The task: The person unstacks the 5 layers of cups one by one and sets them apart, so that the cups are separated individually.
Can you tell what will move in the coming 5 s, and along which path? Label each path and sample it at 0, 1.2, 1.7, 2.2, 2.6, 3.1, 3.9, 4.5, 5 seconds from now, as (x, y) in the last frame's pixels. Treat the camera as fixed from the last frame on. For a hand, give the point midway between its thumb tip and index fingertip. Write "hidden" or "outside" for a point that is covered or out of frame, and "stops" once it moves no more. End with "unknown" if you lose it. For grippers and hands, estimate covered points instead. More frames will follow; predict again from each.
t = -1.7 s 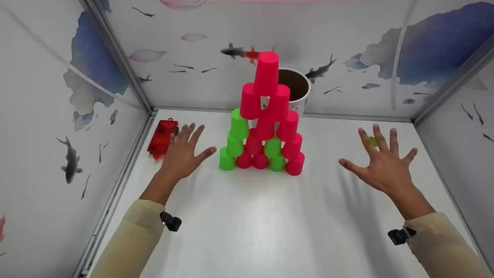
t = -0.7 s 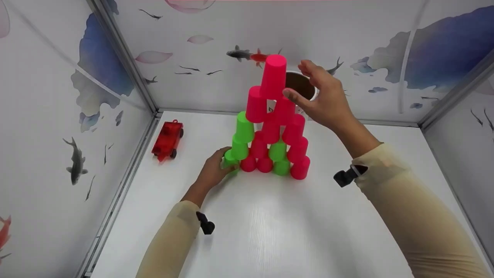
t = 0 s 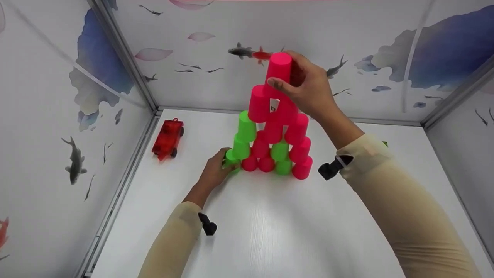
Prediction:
pink plastic cup: (278, 74) (359, 142) (345, 167) stops
pink plastic cup: (287, 110) (287, 110) (287, 110) (287, 110) (287, 110) (287, 110) (291, 103) (330, 101) (365, 125)
right hand: (279, 71) (361, 138) (349, 165) (350, 163) (351, 131) (309, 103) (295, 100) (334, 97) (369, 121)

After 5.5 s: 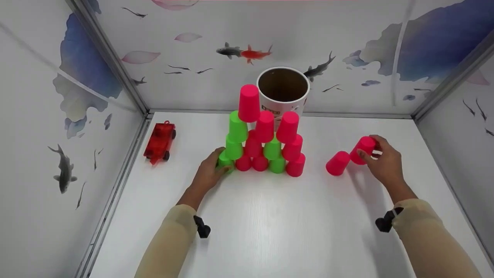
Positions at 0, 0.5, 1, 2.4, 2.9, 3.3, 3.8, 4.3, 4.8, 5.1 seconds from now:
pink plastic cup: (363, 150) (356, 162) stops
pink plastic cup: (249, 103) (249, 103) (249, 103) (249, 103) (250, 102) (269, 96) (314, 97) (357, 117) (382, 141) (381, 154)
right hand: (367, 145) (360, 159) (362, 157) (257, 101) (251, 98) (270, 92) (317, 92) (358, 113) (383, 136) (383, 151)

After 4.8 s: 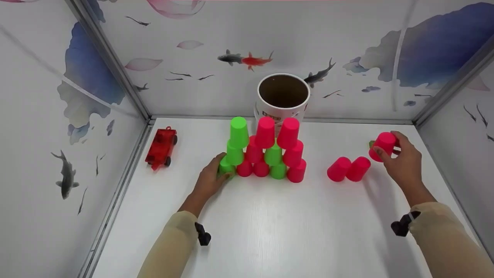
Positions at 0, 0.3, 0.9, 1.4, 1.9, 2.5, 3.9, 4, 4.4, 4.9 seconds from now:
pink plastic cup: (382, 147) (382, 160) (376, 171) stops
pink plastic cup: (289, 133) (289, 133) (289, 133) (289, 133) (289, 133) (287, 132) (322, 148) (326, 152) (341, 175) (341, 188)
right hand: (384, 142) (384, 157) (380, 169) (381, 151) (331, 131) (292, 130) (322, 143) (328, 148) (343, 172) (345, 185)

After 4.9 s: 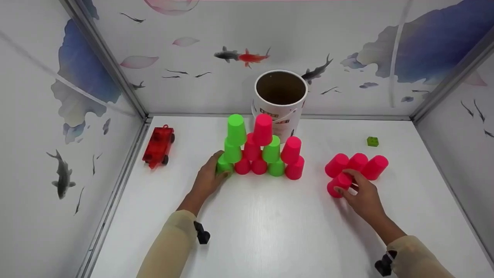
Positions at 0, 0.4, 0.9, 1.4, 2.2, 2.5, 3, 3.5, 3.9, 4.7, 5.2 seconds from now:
pink plastic cup: (262, 130) (262, 130) (262, 130) (262, 130) (262, 130) (262, 130) (264, 128) (280, 130) (303, 133) (342, 151) (360, 164)
right hand: (342, 181) (343, 181) (343, 179) (333, 159) (280, 132) (267, 127) (264, 125) (280, 126) (303, 129) (344, 148) (362, 159)

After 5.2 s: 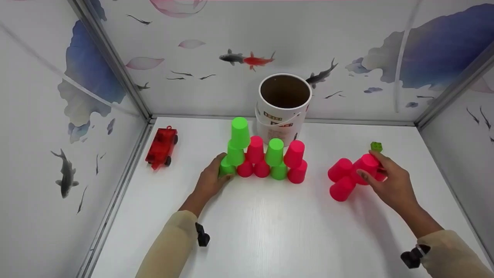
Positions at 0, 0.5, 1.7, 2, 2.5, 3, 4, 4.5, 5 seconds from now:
pink plastic cup: (364, 169) (368, 180) (364, 189) stops
right hand: (366, 165) (369, 176) (366, 185) (365, 177) (338, 153) (295, 138) (248, 131) (242, 128) (241, 128)

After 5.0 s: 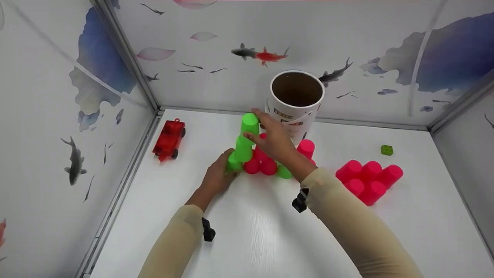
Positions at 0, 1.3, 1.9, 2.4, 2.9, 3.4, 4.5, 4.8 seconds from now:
green plastic cup: (249, 128) (293, 127) (329, 140) (358, 154) (382, 168) (402, 182) (392, 195) (392, 196)
right hand: (251, 125) (295, 122) (331, 136) (362, 149) (385, 163) (404, 175) (393, 192) (395, 182)

